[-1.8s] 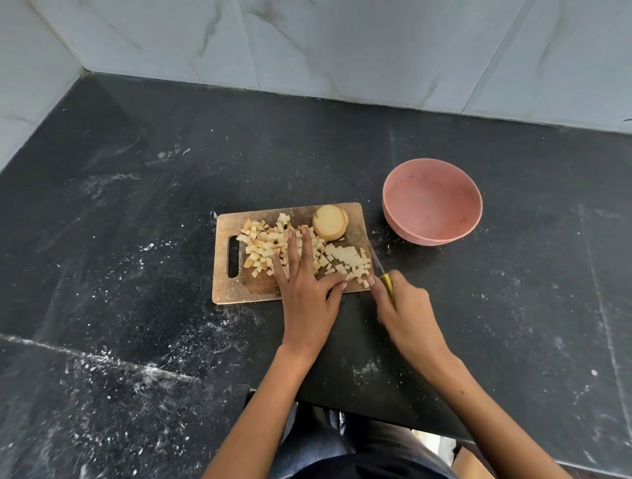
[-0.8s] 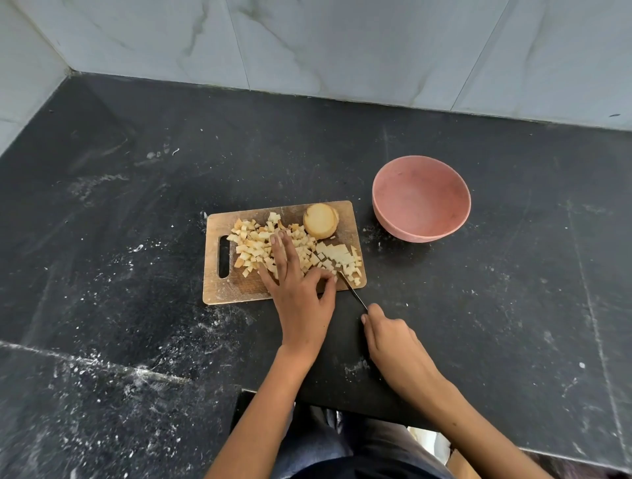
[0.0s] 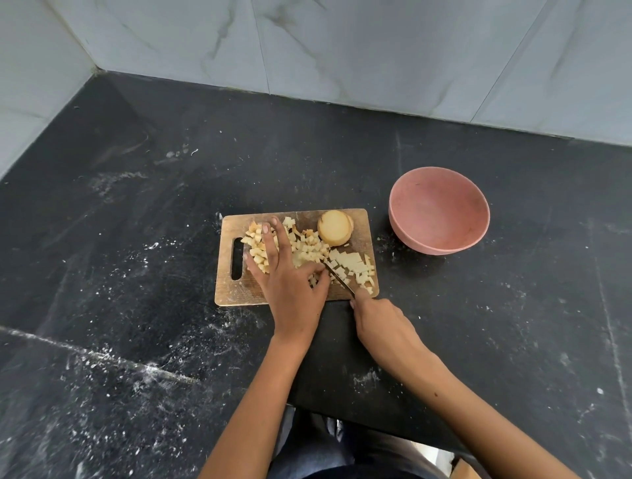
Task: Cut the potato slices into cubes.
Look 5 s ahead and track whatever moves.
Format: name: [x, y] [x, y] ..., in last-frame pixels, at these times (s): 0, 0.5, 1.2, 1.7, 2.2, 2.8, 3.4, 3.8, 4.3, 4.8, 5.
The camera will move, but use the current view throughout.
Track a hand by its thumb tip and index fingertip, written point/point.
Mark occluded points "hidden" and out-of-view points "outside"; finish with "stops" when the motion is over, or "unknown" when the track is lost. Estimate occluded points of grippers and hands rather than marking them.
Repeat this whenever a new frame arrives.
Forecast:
yellow-handled knife: [347, 287] [349, 285] [390, 267] [365, 256] [374, 232] [374, 236] [353, 253] [355, 242] [374, 238] [395, 236] [400, 252]
stack of round potato slices: [335, 227] [335, 227] [335, 227] [335, 227] [335, 227] [335, 227] [335, 227] [336, 226] [337, 230] [357, 257] [370, 277]
diced potato cubes: [349, 267] [349, 266] [347, 269] [345, 268] [325, 263] [325, 263] [325, 265] [325, 271] [325, 271] [325, 271] [302, 237]
left hand: [325, 267]/[323, 271] [326, 268]/[324, 274] [312, 254]/[314, 248] [325, 284]/[314, 253] [320, 281]/[312, 261] [309, 274]/[310, 260] [310, 261]/[315, 247] [336, 233]/[331, 208] [337, 225]/[334, 210] [354, 242]/[352, 230] [355, 264]/[355, 250]
right hand: [357, 302]/[359, 306] [351, 294]/[357, 304] [374, 281]/[389, 286] [367, 282]/[367, 269] [361, 262]/[365, 260] [366, 260]/[361, 270] [334, 289]/[347, 280] [349, 258]/[343, 259] [362, 253]/[362, 261] [359, 262]/[372, 267] [369, 277]/[391, 284]

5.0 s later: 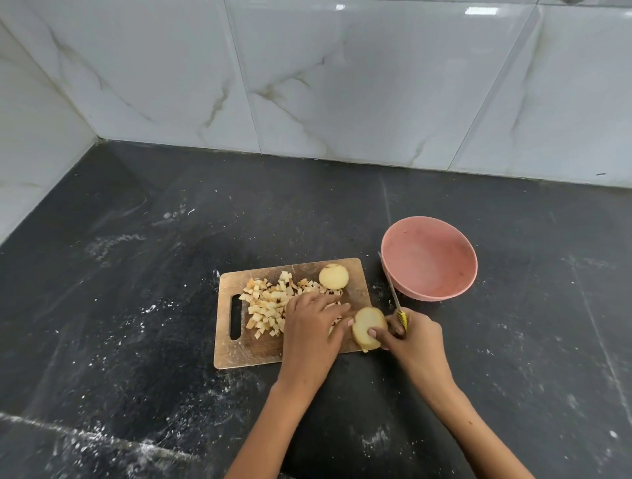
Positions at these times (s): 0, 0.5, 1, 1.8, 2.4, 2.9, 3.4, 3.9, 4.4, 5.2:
yellow-handled knife: [396, 301] [402, 318] [392, 330] [381, 332] [390, 356] [397, 363] [373, 328] [394, 368] [370, 328] [388, 353]
stack of round potato slices: [369, 328] [362, 325] [358, 320] [358, 320] [357, 320] stops
diced potato cubes: [299, 291] [305, 317] stops
left hand: [353, 317]/[352, 302] [368, 345]/[363, 325] [349, 340]/[347, 322] [363, 331]/[354, 317] [359, 337]/[351, 321] [357, 338]/[349, 324] [354, 339]/[352, 332] stops
right hand: [369, 328]/[391, 333] [380, 339]/[400, 341] [391, 338]/[393, 349] [387, 351]/[386, 353] [393, 375]/[399, 388] [399, 380]/[409, 397] [383, 352]/[380, 350] [395, 387]/[405, 403] [375, 344]/[377, 352] [388, 367]/[397, 389]

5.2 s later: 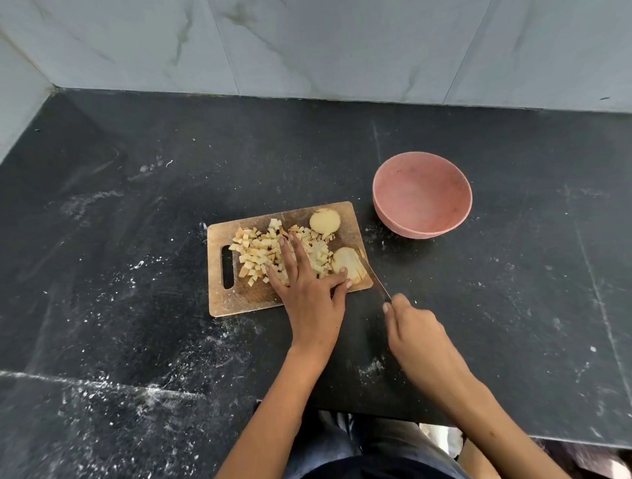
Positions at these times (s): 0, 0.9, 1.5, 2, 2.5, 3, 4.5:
yellow-handled knife: [382, 289] [379, 305] [357, 275] [379, 312] [358, 279] [369, 302] [381, 304]
left hand: [346, 278]/[347, 275] [345, 278]/[347, 275] [342, 280]/[343, 279] [342, 279]/[341, 282] [340, 280]/[341, 278] [341, 279]/[341, 280] [339, 280]/[339, 286]
right hand: [382, 302]/[391, 322] [381, 319]/[390, 336] [361, 286]/[365, 288] [386, 334]/[391, 342] [359, 288]/[364, 295] [380, 325]/[382, 331] [381, 315]/[388, 337]

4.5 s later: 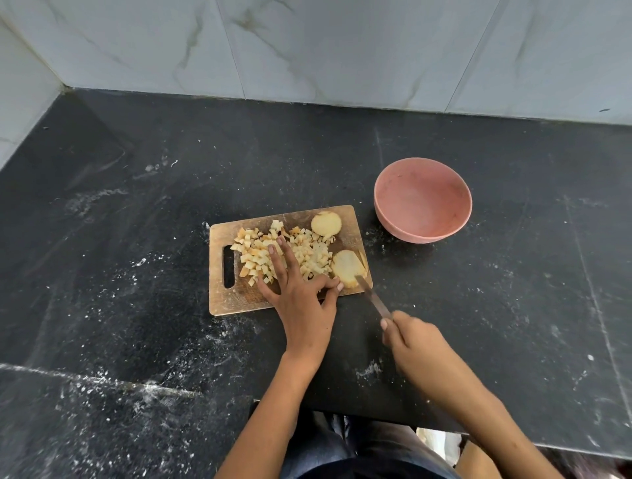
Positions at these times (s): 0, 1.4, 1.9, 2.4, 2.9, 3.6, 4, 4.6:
yellow-handled knife: [380, 306] [355, 289] [371, 304] [413, 275] [402, 274] [370, 250] [377, 245] [360, 260]
left hand: [339, 282]/[339, 288] [341, 281]/[340, 284] [339, 280]/[341, 285] [342, 277]/[375, 258] [345, 277]/[356, 265] [354, 275]/[353, 261] [349, 271]/[348, 257] [353, 266]/[350, 263]
right hand: [380, 318]/[386, 339] [375, 317]/[368, 300] [389, 323]/[388, 322] [414, 288]/[421, 306] [394, 286]/[410, 301] [367, 266]/[366, 257] [371, 250]/[376, 266] [369, 280]/[368, 281]

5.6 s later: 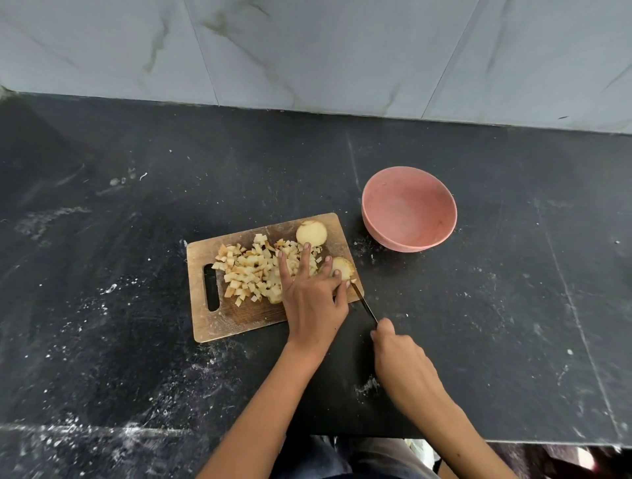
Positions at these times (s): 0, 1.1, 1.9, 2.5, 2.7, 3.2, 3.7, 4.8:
yellow-handled knife: [369, 310] [355, 292] [369, 303] [345, 277] [358, 304] [354, 287] [345, 288] [341, 288]
left hand: [343, 281]/[341, 277] [338, 286]/[337, 285] [334, 289]/[333, 281] [334, 289]/[332, 285] [335, 289]/[333, 286] [331, 291]/[332, 285] [331, 287]/[331, 289] [330, 292]/[330, 292]
right hand: [372, 328]/[379, 342] [365, 317]/[361, 309] [367, 316]/[376, 334] [354, 300]/[353, 290] [365, 324]/[367, 330] [353, 294]/[360, 307] [357, 313]/[354, 293] [353, 308]/[353, 295]

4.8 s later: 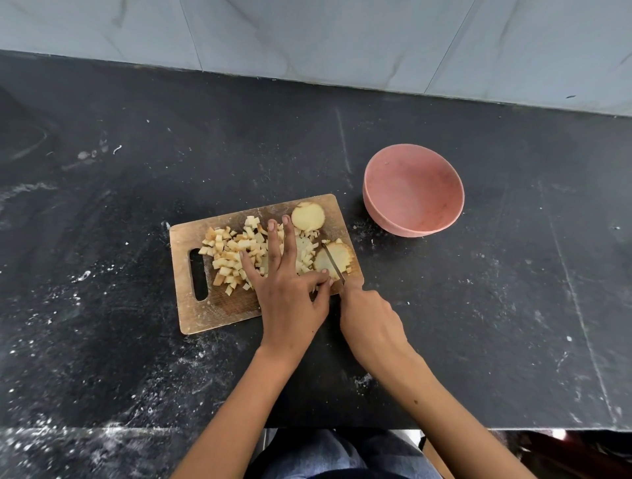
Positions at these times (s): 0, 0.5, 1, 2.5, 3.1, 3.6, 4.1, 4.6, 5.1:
yellow-handled knife: [340, 276] [361, 314] [339, 276] [348, 310] [337, 289] [344, 304] [351, 312] [354, 271] [366, 258]
left hand: [328, 280]/[329, 280] [327, 278]/[329, 282] [326, 280]/[324, 286] [323, 277]/[321, 280] [320, 278]/[318, 282] [319, 277]/[317, 284] [318, 277]/[318, 283] [296, 255]/[299, 241] [322, 264]/[310, 249]
right hand: [353, 297]/[352, 283] [365, 331]/[375, 346] [345, 292]/[349, 292] [350, 328]/[359, 340] [338, 301]/[344, 309] [354, 326]/[356, 332] [353, 330]/[363, 343] [356, 273]/[361, 268] [369, 263]/[376, 263]

